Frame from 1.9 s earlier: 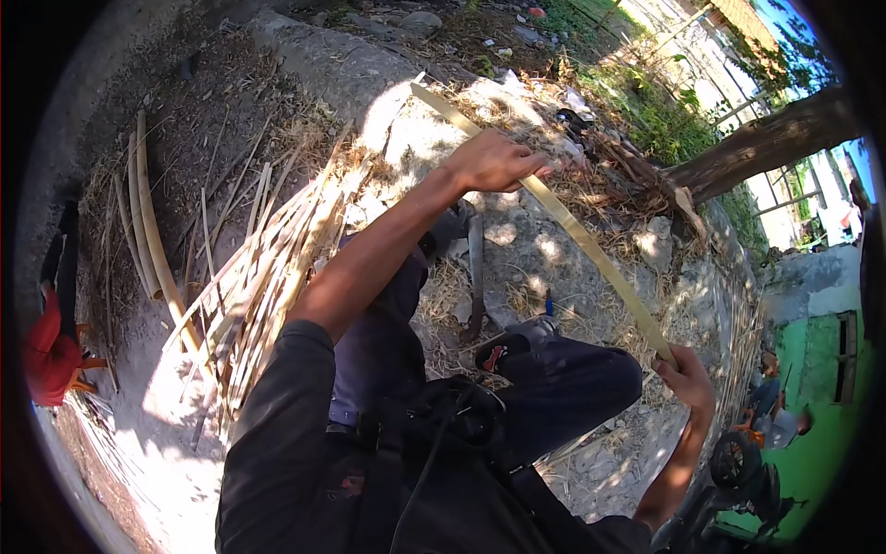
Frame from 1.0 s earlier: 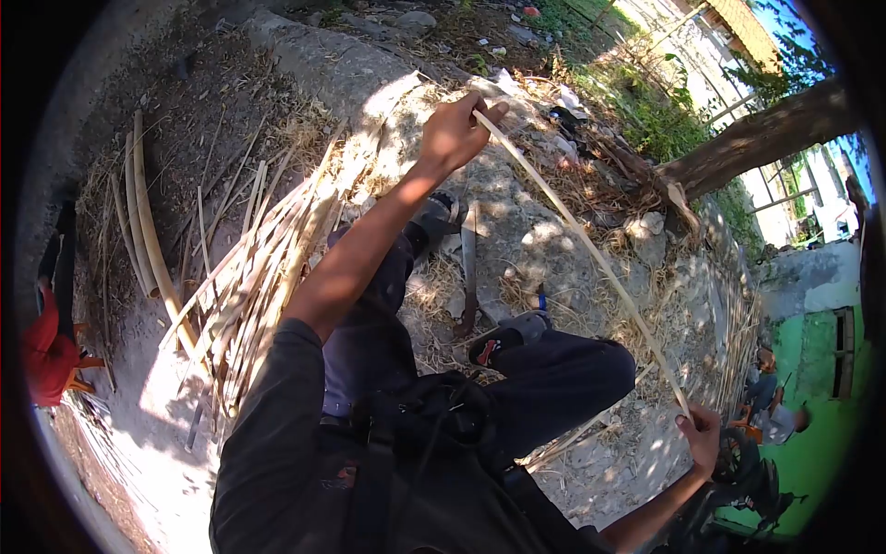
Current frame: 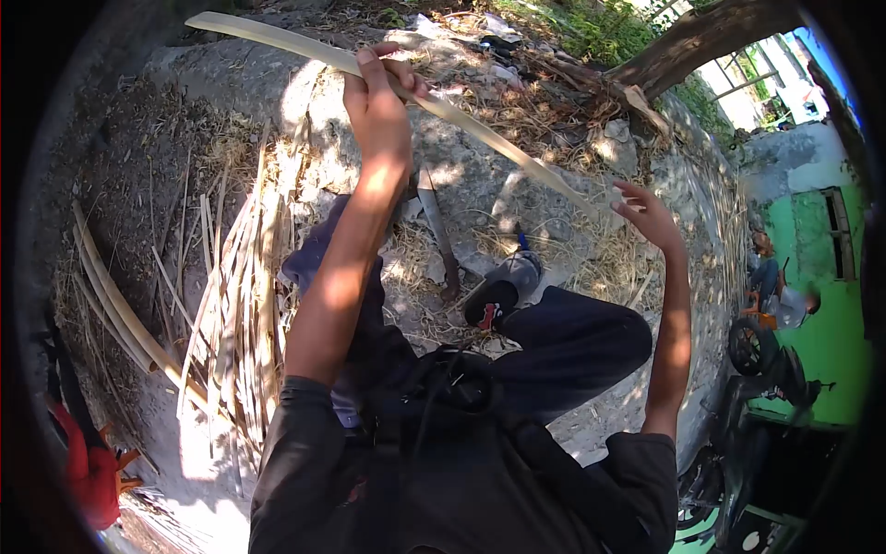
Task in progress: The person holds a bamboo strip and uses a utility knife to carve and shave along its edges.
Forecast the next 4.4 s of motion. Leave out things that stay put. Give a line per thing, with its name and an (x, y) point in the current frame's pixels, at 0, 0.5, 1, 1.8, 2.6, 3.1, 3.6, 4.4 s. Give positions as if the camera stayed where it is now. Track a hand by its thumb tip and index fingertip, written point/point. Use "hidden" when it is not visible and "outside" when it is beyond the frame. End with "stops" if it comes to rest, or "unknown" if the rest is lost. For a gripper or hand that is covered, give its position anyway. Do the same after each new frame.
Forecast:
long flat bamboo strip: (436, 107) (441, 29) (476, 38) (617, 186) (581, 127) (579, 140) (570, 139) (556, 145)
blue utility knife: (522, 240) (522, 240) (542, 234) hidden (650, 97) (634, 116) (607, 111) (599, 106)
left hand: (362, 52)/(397, 48) (439, 50)/(464, 88) (467, 56)/(483, 109) (565, 181)/(534, 240) (575, 127)/(582, 151) (577, 152)/(576, 153) (567, 145)/(568, 163) (558, 135)/(538, 189)
right hand: (616, 201)/(619, 184) (522, 246)/(530, 246) (536, 242)/(544, 244) (755, 96)/(722, 67) (625, 138)/(620, 121) (600, 169)/(606, 140) (577, 171)/(583, 130) (571, 163)/(581, 130)

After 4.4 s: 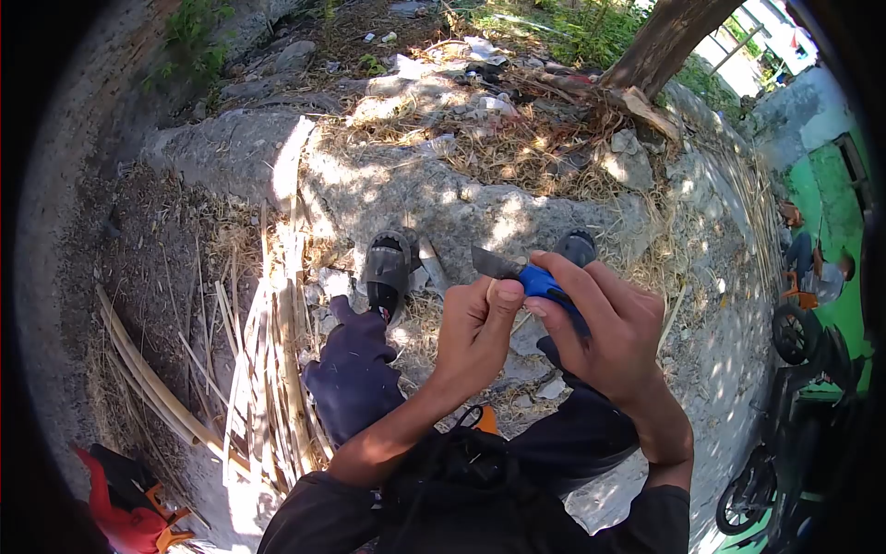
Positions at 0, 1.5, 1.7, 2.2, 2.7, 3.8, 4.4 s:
long flat bamboo strip: (512, 277) (510, 263) (506, 263) (506, 267) (512, 262) (460, 292) (504, 290)
blue utility knife: (533, 280) (524, 288) (521, 293) (519, 293) (525, 287) (523, 282) (542, 278)
left hand: (506, 277)/(498, 331) (504, 294)/(508, 326) (502, 298)/(518, 271) (497, 285)/(499, 341) (504, 282)/(497, 336) (489, 273)/(494, 319) (480, 269)/(517, 312)
right hand: (532, 304)/(541, 256) (524, 313)/(528, 263) (524, 320)/(525, 262) (529, 318)/(531, 265) (532, 310)/(539, 258) (531, 307)/(532, 258) (530, 299)/(535, 254)

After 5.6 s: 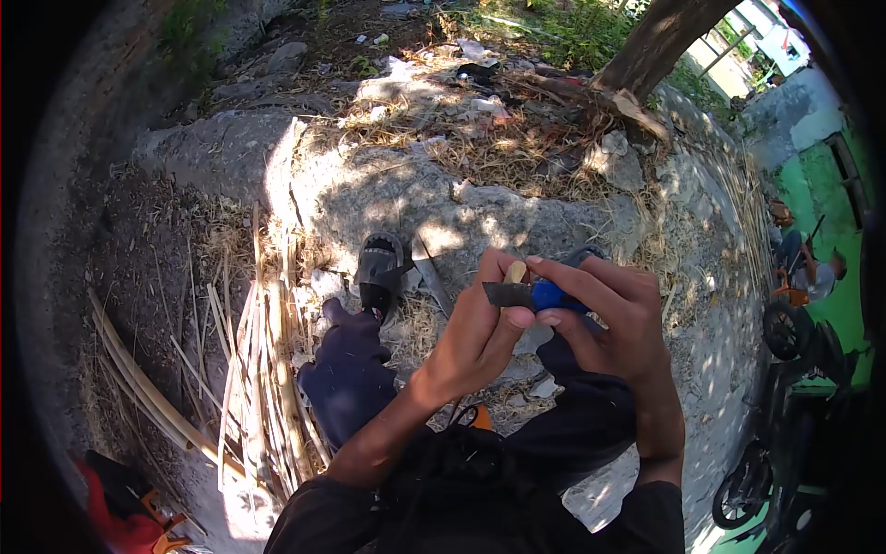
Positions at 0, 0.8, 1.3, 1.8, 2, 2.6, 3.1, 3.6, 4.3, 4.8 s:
left hand: (531, 308)/(524, 294) (526, 296)/(517, 320) (536, 293)/(519, 264) (543, 313)/(530, 293) (544, 319)/(531, 298) (544, 309)/(540, 312) (535, 300)/(529, 320) (538, 303)/(530, 292) (540, 295)/(529, 321) (539, 307)/(534, 289)
right hand: (538, 317)/(538, 261) (539, 314)/(546, 267) (542, 310)/(544, 267) (550, 324)/(548, 275) (548, 330)/(548, 281) (549, 326)/(555, 282) (543, 316)/(552, 274) (543, 325)/(549, 282) (551, 320)/(561, 279) (546, 324)/(550, 283)

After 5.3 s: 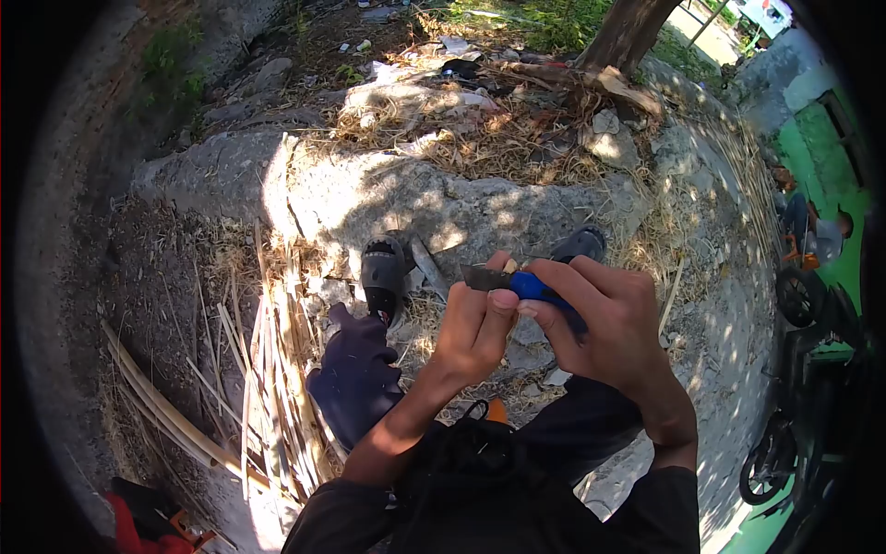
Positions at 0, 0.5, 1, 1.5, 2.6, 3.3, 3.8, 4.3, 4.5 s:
long flat bamboo strip: (509, 266) (508, 265) (503, 275) (506, 259) (490, 292) (508, 266) (492, 270) (483, 258) (483, 259)
blue utility knife: (522, 284) (522, 282) (530, 275) (529, 281) (563, 226) (580, 225) (524, 253) (508, 277) (509, 277)
left hand: (506, 282)/(510, 303) (508, 278)/(497, 325) (516, 274)/(497, 317) (508, 274)/(520, 304) (445, 248)/(502, 309) (516, 274)/(526, 280) (490, 278)/(509, 275) (487, 284)/(493, 256) (491, 285)/(497, 263)
right hand: (524, 306)/(534, 268) (524, 307)/(536, 266) (532, 296)/(543, 262) (534, 305)/(537, 266) (549, 235)/(537, 225) (532, 250)/(526, 244) (529, 268)/(523, 245) (506, 300)/(518, 263) (507, 302)/(519, 265)

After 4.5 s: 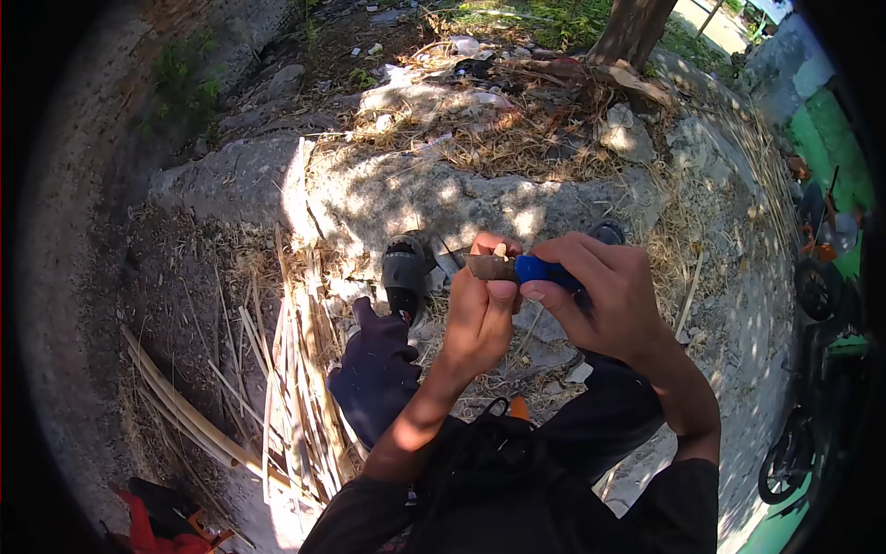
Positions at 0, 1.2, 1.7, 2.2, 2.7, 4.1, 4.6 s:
left hand: (508, 277)/(515, 256) (509, 291)/(518, 270) (505, 281)/(519, 280) (504, 266)/(512, 318) (513, 277)/(517, 259) (508, 267)/(526, 262) (501, 265)/(505, 298)

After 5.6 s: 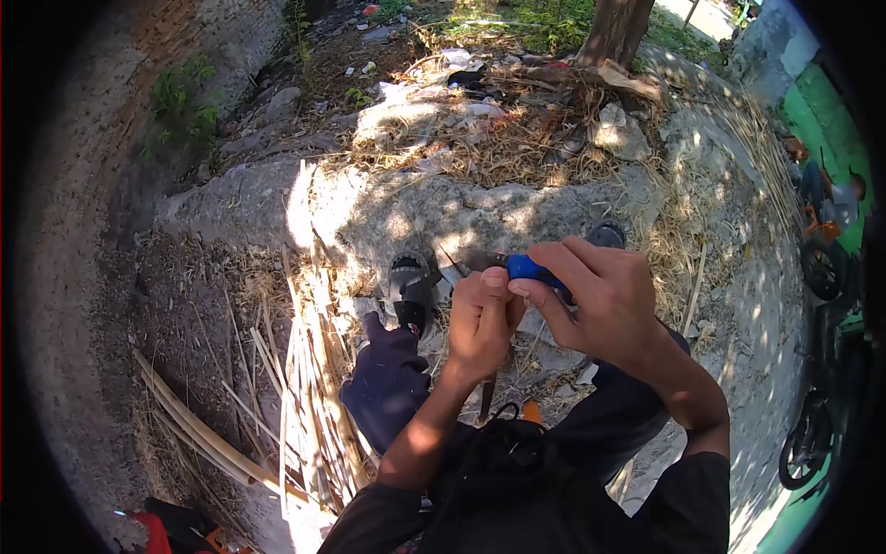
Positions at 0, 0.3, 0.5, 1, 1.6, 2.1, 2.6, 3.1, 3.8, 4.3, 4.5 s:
long flat bamboo strip: (498, 266) (504, 284) (502, 294) (503, 262) (499, 286) (506, 277) (525, 279) (515, 256) (528, 257) (510, 249) (507, 256)
blue utility knife: (519, 266) (520, 263) (521, 272) (518, 274) (518, 272) (575, 196) (581, 220) (554, 237) (625, 157) (523, 254) (520, 251)
left hand: (492, 265)/(510, 319) (488, 267)/(509, 317) (488, 278)/(514, 303) (491, 276)/(506, 273) (507, 280)/(518, 284) (529, 287)/(515, 287) (562, 298)/(536, 265) (531, 271)/(513, 261) (530, 277)/(521, 275) (514, 272)/(515, 274) (512, 270)/(512, 266)
right hand: (519, 288)/(536, 260) (523, 281)/(530, 255) (526, 287)/(529, 262) (520, 295)/(530, 265) (520, 292)/(530, 262) (560, 218)/(575, 203) (534, 246)/(539, 237) (545, 250)/(559, 218) (609, 164)/(623, 158) (517, 272)/(533, 246) (516, 267)/(533, 243)

